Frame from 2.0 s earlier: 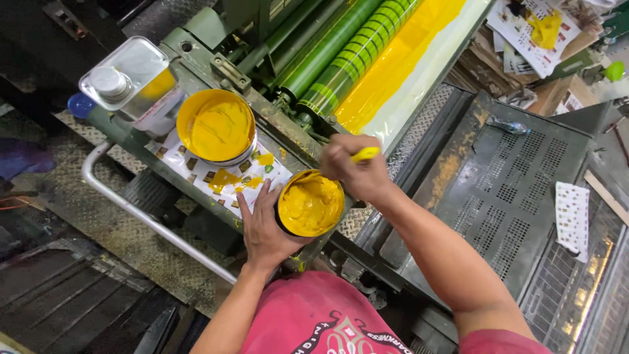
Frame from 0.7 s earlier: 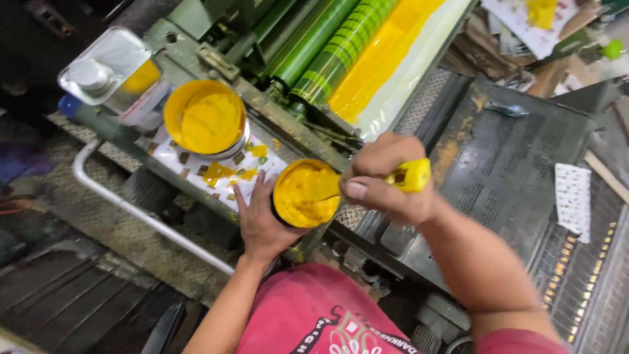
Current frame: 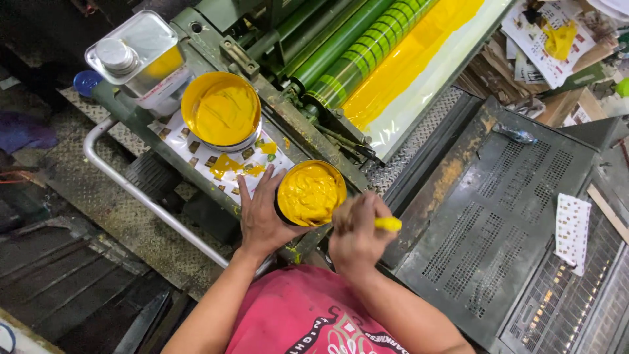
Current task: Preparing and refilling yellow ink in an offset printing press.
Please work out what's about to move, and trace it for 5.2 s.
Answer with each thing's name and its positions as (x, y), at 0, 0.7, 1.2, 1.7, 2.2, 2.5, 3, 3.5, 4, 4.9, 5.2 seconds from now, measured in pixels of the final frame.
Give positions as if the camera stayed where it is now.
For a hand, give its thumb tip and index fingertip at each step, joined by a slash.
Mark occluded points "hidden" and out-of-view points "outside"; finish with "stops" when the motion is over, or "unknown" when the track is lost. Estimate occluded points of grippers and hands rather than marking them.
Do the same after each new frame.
yellow ink spatula: (359, 217) (354, 209) (358, 210) (361, 210) (339, 226) (347, 223) (351, 206) (357, 201) (351, 194) (351, 177) (345, 183)
right hand: (373, 194)/(361, 226) (372, 199)/(381, 234) (356, 215)/(374, 240) (354, 207)/(377, 234) (320, 225)/(327, 229) (335, 219)/(353, 242) (351, 196)/(358, 220) (363, 188)/(375, 214) (352, 183)/(369, 211) (356, 174)/(362, 199) (343, 175)/(354, 198)

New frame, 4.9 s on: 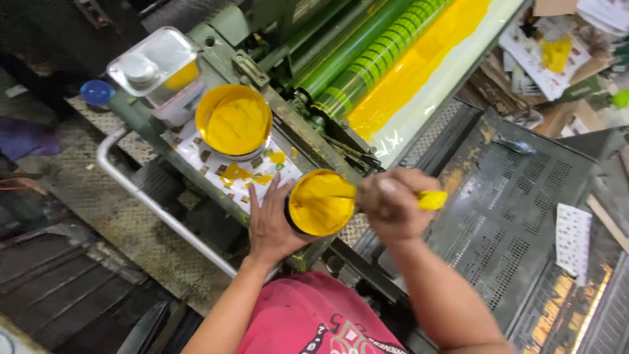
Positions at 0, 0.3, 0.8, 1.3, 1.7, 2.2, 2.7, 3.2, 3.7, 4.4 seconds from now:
yellow ink spatula: (366, 195) (360, 200) (371, 206) (363, 200) (374, 181) (404, 226) (367, 225) (352, 215) (374, 217) (356, 210)
right hand: (372, 192)/(377, 216) (358, 192)/(368, 215) (386, 210)/(396, 239) (344, 194)/(366, 220) (395, 142)/(382, 173) (473, 242)/(437, 255) (371, 217)/(379, 236) (332, 237)/(360, 246) (365, 211)/(374, 238) (354, 200)/(371, 226)

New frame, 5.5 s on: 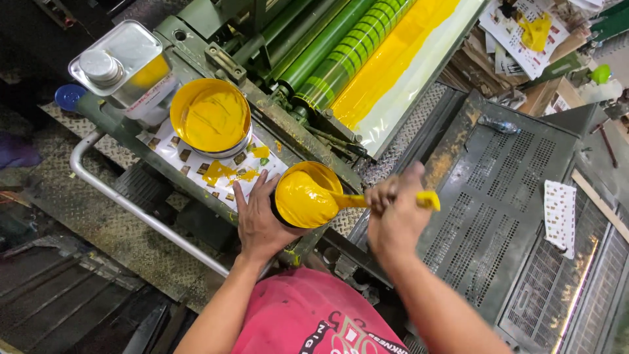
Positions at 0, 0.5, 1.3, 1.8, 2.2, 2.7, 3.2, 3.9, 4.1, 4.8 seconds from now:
blue can of yellow ink: (307, 196) (308, 196) (302, 191) (303, 189) (302, 190) (298, 191) (294, 182) (312, 186) (334, 151) (388, 53)
yellow ink spatula: (362, 201) (350, 236) (329, 227) (355, 208) (375, 186) (359, 181) (356, 170) (437, 154) (532, 103) outside
left hand: (315, 220)/(279, 178) (316, 222)/(280, 180) (314, 221)/(273, 179) (317, 217)/(273, 176) (317, 218)/(272, 177) (315, 221)/(268, 176) (308, 212)/(276, 166) (319, 225)/(281, 163) (323, 200)/(303, 138) (363, 33)/(372, 36)
right hand: (417, 168)/(393, 198) (343, 280)/(352, 272) (336, 235)/(343, 246) (350, 201)/(365, 230) (369, 180)/(386, 216) (346, 179)/(372, 204) (360, 164)/(371, 188) (477, 131)/(479, 162) (618, 68)/(598, 118) outside/(548, 4)

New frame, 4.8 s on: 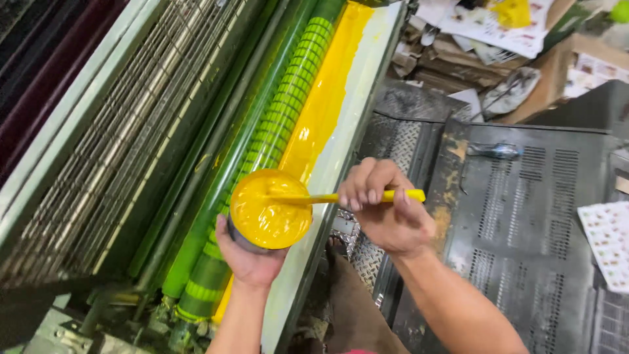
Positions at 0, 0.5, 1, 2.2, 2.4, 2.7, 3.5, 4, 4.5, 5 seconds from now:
blue can of yellow ink: (269, 212) (307, 140) (303, 127) (324, 101) (323, 97) (332, 101) (338, 99) (331, 102) (318, 110) (321, 104)
yellow ink spatula: (336, 198) (369, 158) (372, 140) (364, 118) (374, 112) (380, 113) (382, 107) (378, 121) (352, 154) (371, 109)
left hand: (220, 216)/(251, 196) (289, 110)/(294, 122) (291, 90)/(290, 109) (319, 87)/(319, 74) (318, 80)/(320, 74) (336, 77)/(334, 77) (341, 79)/(336, 71) (321, 84)/(326, 73) (318, 80)/(308, 95) (319, 80)/(319, 76)
right hand: (406, 195)/(376, 203) (394, 161)/(380, 156) (397, 156)/(390, 138) (382, 122)/(374, 129) (392, 116)/(383, 118) (398, 117)/(388, 112) (398, 115)/(397, 109) (394, 120)/(390, 121) (369, 170)/(364, 161) (393, 116)/(393, 116)

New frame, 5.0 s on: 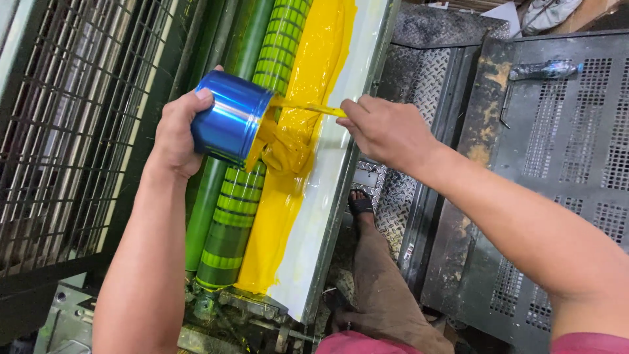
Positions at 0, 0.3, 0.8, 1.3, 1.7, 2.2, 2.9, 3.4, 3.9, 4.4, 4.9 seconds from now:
blue can of yellow ink: (232, 121) (230, 124) (228, 128) (198, 131) (202, 137) (204, 196) (181, 255) (174, 271) (177, 262) (174, 266) (138, 291)
yellow ink spatula: (313, 107) (304, 136) (308, 114) (297, 145) (300, 143) (315, 154) (246, 169) (258, 108) (197, 205) (189, 197) (224, 238)
left hand: (211, 95)/(226, 73) (197, 117)/(222, 68) (197, 127)/(211, 79) (163, 135)/(175, 84) (172, 141)/(167, 92) (180, 208)/(165, 161) (164, 274)/(140, 238) (144, 303)/(138, 257) (122, 275)/(147, 267) (120, 272)/(141, 266) (95, 324)/(101, 270)
right hand: (343, 118)/(348, 110) (336, 139)/(338, 142) (334, 119)/(340, 115) (343, 140)/(347, 141) (344, 133)/(349, 132) (364, 131)/(347, 124) (239, 142)/(242, 117) (265, 85)/(277, 55) (226, 180)/(209, 168) (218, 172)/(206, 168) (241, 221)/(262, 223)

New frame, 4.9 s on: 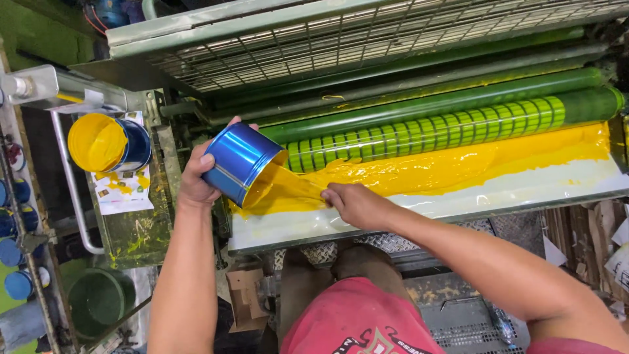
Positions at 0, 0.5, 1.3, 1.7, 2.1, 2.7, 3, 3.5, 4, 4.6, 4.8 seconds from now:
blue can of yellow ink: (244, 164) (212, 176) (191, 186) (197, 183) (189, 185) (196, 176) (219, 170) (210, 192) (186, 204) (167, 196) (153, 195)
yellow ink spatula: (305, 187) (275, 219) (285, 155) (308, 160) (295, 165) (341, 153) (273, 161) (272, 205) (217, 268) (170, 251) (241, 211)
left hand: (212, 158)/(237, 126) (176, 173)/(194, 146) (163, 186)/(169, 163) (168, 184)/(176, 163) (160, 187)/(173, 165) (153, 181)/(172, 149) (177, 156)/(193, 152) (169, 180)/(195, 149) (141, 213)/(164, 165) (120, 220)/(123, 170) (103, 208)/(115, 178)
right hand: (327, 193)/(332, 206) (305, 221)/(309, 243) (308, 136)/(308, 127) (340, 143)/(346, 139) (313, 142)/(331, 139) (376, 143)/(396, 137) (332, 165)/(312, 149) (306, 219)/(309, 217) (230, 287)/(231, 306) (184, 258)/(179, 275) (271, 217)/(272, 231)

